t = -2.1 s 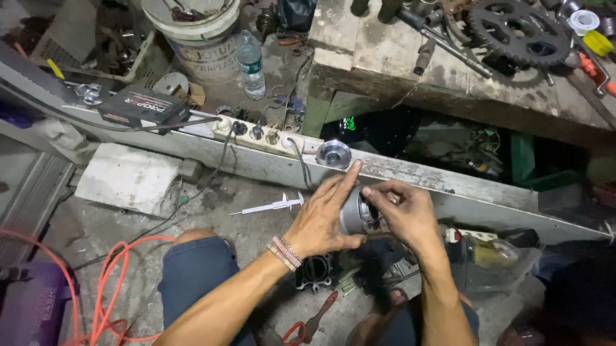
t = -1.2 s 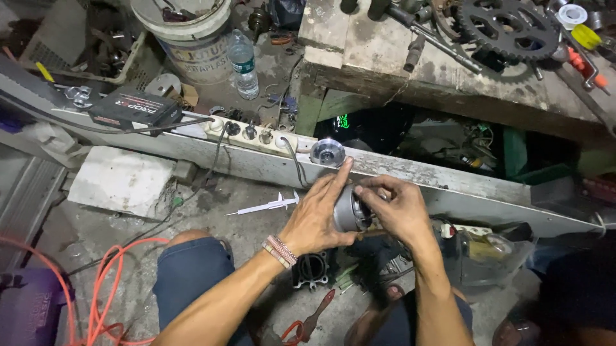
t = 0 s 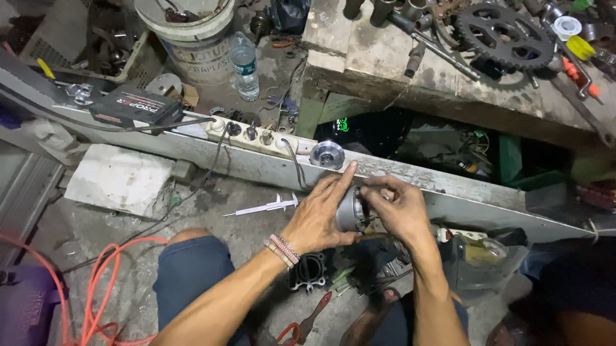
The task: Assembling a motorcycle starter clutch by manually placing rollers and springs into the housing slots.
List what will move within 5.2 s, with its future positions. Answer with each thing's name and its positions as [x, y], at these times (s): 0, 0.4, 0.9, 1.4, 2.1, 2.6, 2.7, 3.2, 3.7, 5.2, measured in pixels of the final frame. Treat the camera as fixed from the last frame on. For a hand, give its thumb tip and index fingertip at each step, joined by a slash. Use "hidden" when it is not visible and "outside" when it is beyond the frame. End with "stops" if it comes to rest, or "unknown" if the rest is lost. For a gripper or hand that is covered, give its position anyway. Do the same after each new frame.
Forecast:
round silver metal clutch housing: [351, 210] [351, 209] [350, 206] [349, 191] [341, 194] [336, 200] [335, 202] [336, 208] [340, 210] [332, 196]
left hand: [352, 239]/[351, 165] [354, 238]/[351, 163] [353, 236]/[348, 159] [352, 216]/[316, 145] [323, 176]/[326, 187] [321, 181]/[323, 195] [322, 180]/[324, 195] [327, 179]/[330, 194] [327, 179]/[331, 195] [318, 167]/[324, 178]
right hand: [363, 191]/[363, 181] [362, 195]/[361, 190] [361, 188]/[368, 173] [350, 205]/[372, 190] [322, 210]/[359, 182] [336, 196]/[342, 181] [338, 196]/[343, 190] [342, 201]/[337, 186] [349, 187]/[354, 186] [394, 174]/[392, 179]

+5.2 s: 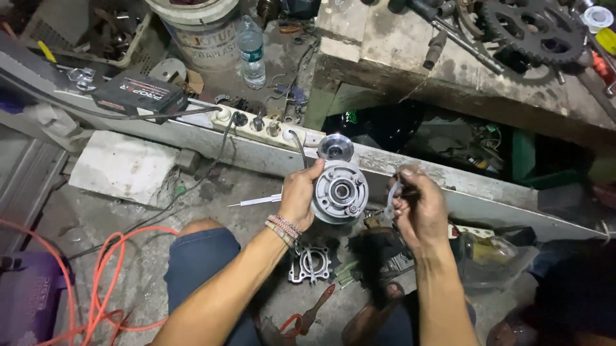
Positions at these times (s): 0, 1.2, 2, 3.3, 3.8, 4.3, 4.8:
round silver metal clutch housing: [340, 192] [346, 214] [345, 194] [354, 218] [354, 228] [335, 204] [311, 172]
curved metal lock plate with bolts and nuts: [393, 197] [379, 195] hidden hidden hidden hidden hidden
left hand: [327, 162]/[333, 173] [344, 180]/[346, 190] [328, 157]/[346, 164] [362, 193]/[351, 202] [362, 208]/[353, 202] [339, 185]/[333, 178] [295, 146]/[300, 142]
right hand: [407, 171]/[404, 177] [350, 200]/[352, 190] [367, 172]/[357, 185] [369, 146]/[353, 162] [340, 143]/[331, 159] [351, 163]/[345, 176] [374, 22]/[374, 16]

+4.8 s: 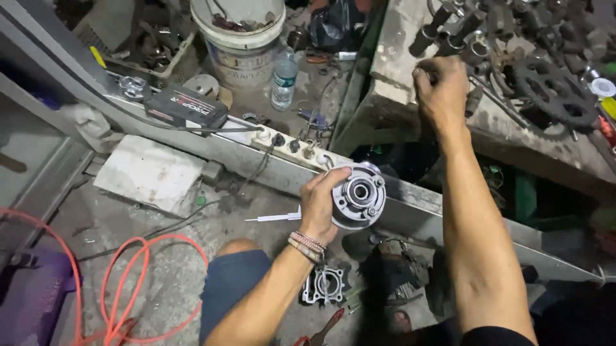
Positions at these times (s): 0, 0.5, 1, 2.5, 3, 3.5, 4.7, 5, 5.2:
round silver metal clutch housing: [358, 197] [361, 198] [365, 199] [373, 218] [382, 213] [389, 218] stops
left hand: [347, 172]/[349, 169] [353, 174]/[353, 173] [355, 174]/[357, 174] [381, 212]/[365, 193] [403, 233]/[367, 182] [408, 237]/[379, 185] stops
right hand: [418, 71]/[418, 66] [416, 75]/[428, 59] [498, 51]/[485, 53] [407, 219]/[407, 208] [396, 221]/[396, 216] [403, 222]/[404, 216] [407, 229]/[408, 224] [409, 229]/[409, 221] [404, 231]/[400, 225]

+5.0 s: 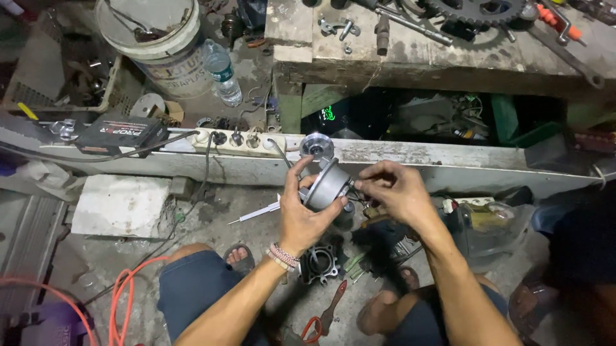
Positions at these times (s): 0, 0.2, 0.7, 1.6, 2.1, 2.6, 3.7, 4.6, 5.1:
round silver metal clutch housing: [328, 186] [327, 185] [325, 185] [324, 184] [324, 184] [321, 183] [319, 181] [314, 177] [315, 183]
left hand: [345, 199]/[309, 154] [345, 196]/[308, 152] [343, 197]/[305, 153] [346, 198]/[306, 154] [345, 197]/[307, 153] [344, 194]/[304, 152] [340, 192]/[299, 150] [337, 189]/[299, 151] [320, 178]/[298, 161]
right hand: [357, 187]/[359, 180] [349, 192]/[347, 186] [359, 178]/[358, 188] [357, 182]/[357, 188] [356, 186]/[351, 190] [353, 179]/[350, 191] [345, 187]/[353, 172] [352, 169]/[350, 176] [357, 176]/[356, 161]

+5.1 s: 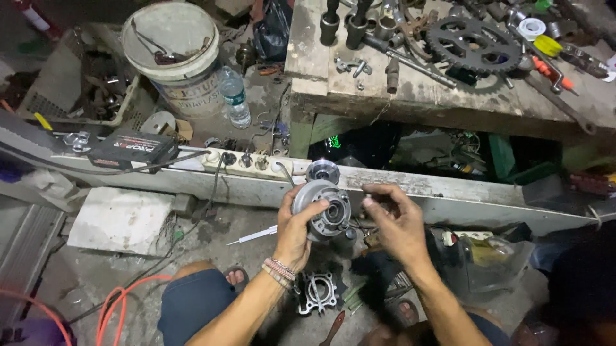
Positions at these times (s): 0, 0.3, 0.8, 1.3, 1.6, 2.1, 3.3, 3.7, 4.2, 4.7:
round silver metal clutch housing: [323, 209] [319, 203] [314, 198] [315, 202] [324, 201] [332, 198] [323, 198] stops
left hand: [329, 204]/[308, 186] [318, 195]/[305, 182] [312, 192]/[301, 179] [308, 187]/[304, 178] [319, 196]/[315, 175] [344, 218]/[324, 184] [343, 219]/[312, 186] [348, 223]/[316, 190] [342, 212]/[312, 191] [341, 212]/[314, 192]
right hand: [365, 204]/[365, 189] [362, 203]/[352, 203] [337, 215]/[346, 194] [351, 204]/[344, 201] [351, 209]/[351, 186] [359, 207]/[361, 182] [349, 217]/[350, 210] [352, 218]/[355, 215] [353, 220]/[348, 209] [349, 221]/[351, 215]

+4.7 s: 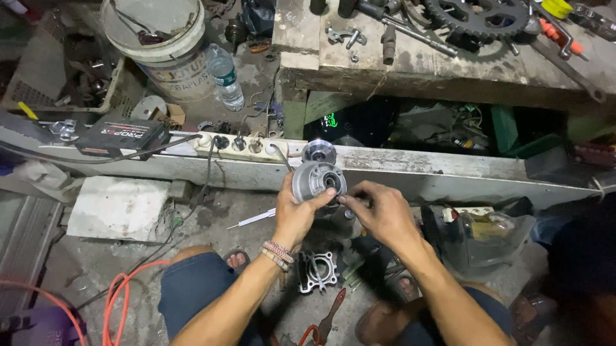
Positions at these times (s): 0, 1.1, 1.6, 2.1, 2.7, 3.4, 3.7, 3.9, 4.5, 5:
round silver metal clutch housing: [320, 184] [320, 179] [322, 181] [308, 173] [319, 171] [316, 177] [321, 184] [322, 178] [330, 179] [333, 182]
left hand: [338, 194]/[310, 174] [336, 189]/[314, 174] [331, 182]/[314, 170] [317, 175]/[295, 161] [327, 175]/[305, 158] [324, 185]/[308, 164] [327, 193]/[313, 167] [328, 191]/[311, 164] [332, 189]/[320, 161] [333, 191]/[323, 161]
right hand: [345, 202]/[348, 196] [349, 198]/[340, 184] [363, 179]/[357, 173] [400, 173]/[397, 166] [395, 244]/[401, 244] [397, 212]/[392, 217] [362, 164]/[358, 160] [351, 190]/[356, 170] [370, 166]/[345, 169] [377, 159]/[361, 167]

